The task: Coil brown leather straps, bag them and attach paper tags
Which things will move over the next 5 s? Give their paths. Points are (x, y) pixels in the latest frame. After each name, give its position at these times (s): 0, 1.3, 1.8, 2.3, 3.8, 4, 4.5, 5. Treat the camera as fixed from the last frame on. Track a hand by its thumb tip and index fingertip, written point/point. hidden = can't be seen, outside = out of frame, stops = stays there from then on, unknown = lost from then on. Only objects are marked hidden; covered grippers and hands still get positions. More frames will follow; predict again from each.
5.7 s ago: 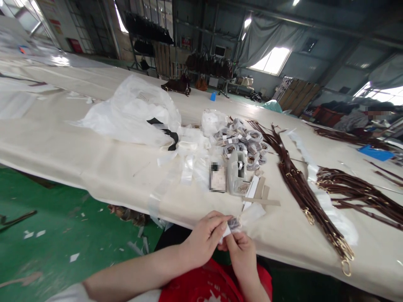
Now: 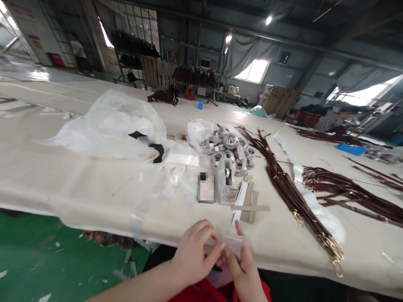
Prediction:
clear plastic sleeve: (229, 247) hidden hidden (212, 238) (213, 265) (217, 251) (218, 261) (217, 260)
brown leather strap: hidden hidden (289, 199) (293, 210) (256, 218) (244, 219) (245, 223) (257, 227)

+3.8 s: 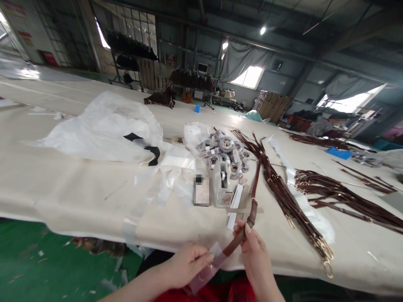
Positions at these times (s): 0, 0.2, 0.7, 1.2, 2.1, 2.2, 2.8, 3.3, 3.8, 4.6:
clear plastic sleeve: (208, 268) (212, 253) (213, 264) (212, 263) (214, 261) (215, 262) (216, 261) (215, 259) (217, 261) (222, 259)
brown leather strap: (250, 220) (239, 221) (240, 225) (251, 229) (234, 238) (235, 238) (235, 235) (235, 234) (238, 235) (248, 231)
left hand: (217, 254)/(209, 278) (215, 242)/(212, 268) (215, 255)/(203, 270) (216, 250)/(205, 275) (221, 260)/(207, 274) (221, 262)/(210, 276) (220, 261)/(213, 276) (218, 259)/(212, 275) (220, 262)/(217, 279) (227, 259)/(220, 276)
right hand: (248, 225)/(238, 221) (229, 234)/(224, 229) (233, 235)/(233, 238) (242, 232)/(243, 230) (234, 240)/(228, 235) (235, 238)/(230, 237) (231, 241)/(227, 241) (229, 237)/(226, 240) (222, 246)/(226, 247) (244, 236)/(236, 236)

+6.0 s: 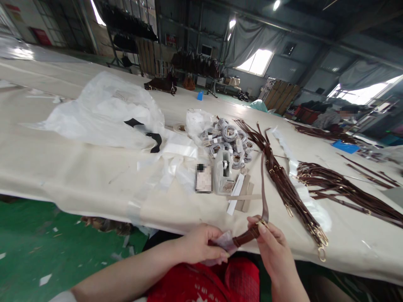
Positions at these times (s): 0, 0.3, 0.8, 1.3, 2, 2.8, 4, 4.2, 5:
clear plastic sleeve: (222, 246) (221, 244) (222, 241) (224, 254) (225, 255) (220, 266) hidden hidden (223, 256)
brown leather strap: (258, 226) (243, 225) (247, 221) (256, 229) (258, 234) (250, 235) (242, 229) (241, 228) (242, 238)
left hand: (233, 259)/(231, 257) (231, 256)/(224, 257) (234, 251)/(225, 255) (233, 242)/(221, 262) (231, 243)/(217, 255) (230, 255)/(235, 280) unknown
right hand: (260, 226)/(255, 221) (243, 223)/(235, 221) (241, 221)/(237, 220) (256, 222)/(252, 221) (255, 223)/(254, 228) (250, 228)/(248, 224) unknown

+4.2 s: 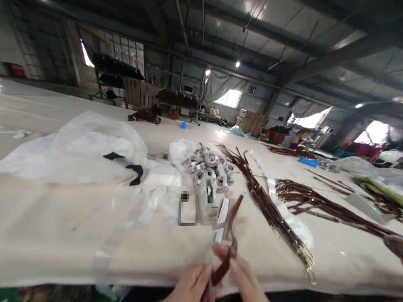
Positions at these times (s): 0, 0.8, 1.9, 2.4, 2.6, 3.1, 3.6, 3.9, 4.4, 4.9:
clear plastic sleeve: hidden outside (212, 295) (219, 289) (218, 287) (217, 285) (220, 258) (238, 229) (237, 221) (218, 276)
brown leather strap: (225, 262) (229, 275) (232, 266) (234, 259) (227, 260) (228, 263) (229, 234) (246, 204) (242, 204) (214, 272)
right hand: (242, 257)/(231, 246) (241, 257)/(240, 263) outside/(219, 297) (222, 286)/(226, 297) (218, 295)/(220, 300) (237, 260)/(240, 275) (234, 234)/(224, 225) (252, 190)/(239, 189) (249, 192)/(234, 191) (229, 278)/outside

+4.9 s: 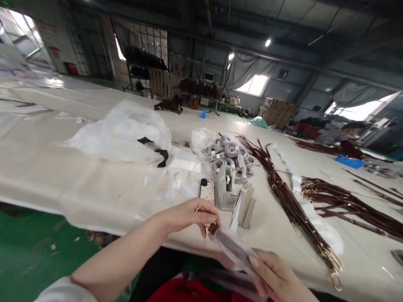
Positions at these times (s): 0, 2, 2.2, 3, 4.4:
clear plastic sleeve: (238, 253) (219, 244) (239, 262) (231, 250) (215, 264)
brown leather strap: (234, 249) (219, 248) (239, 262) (231, 253) (215, 264)
left hand: (219, 221)/(221, 227) (223, 223)/(227, 232) (235, 259)/(228, 281) (230, 255)/(228, 246) (223, 240)/(226, 284)

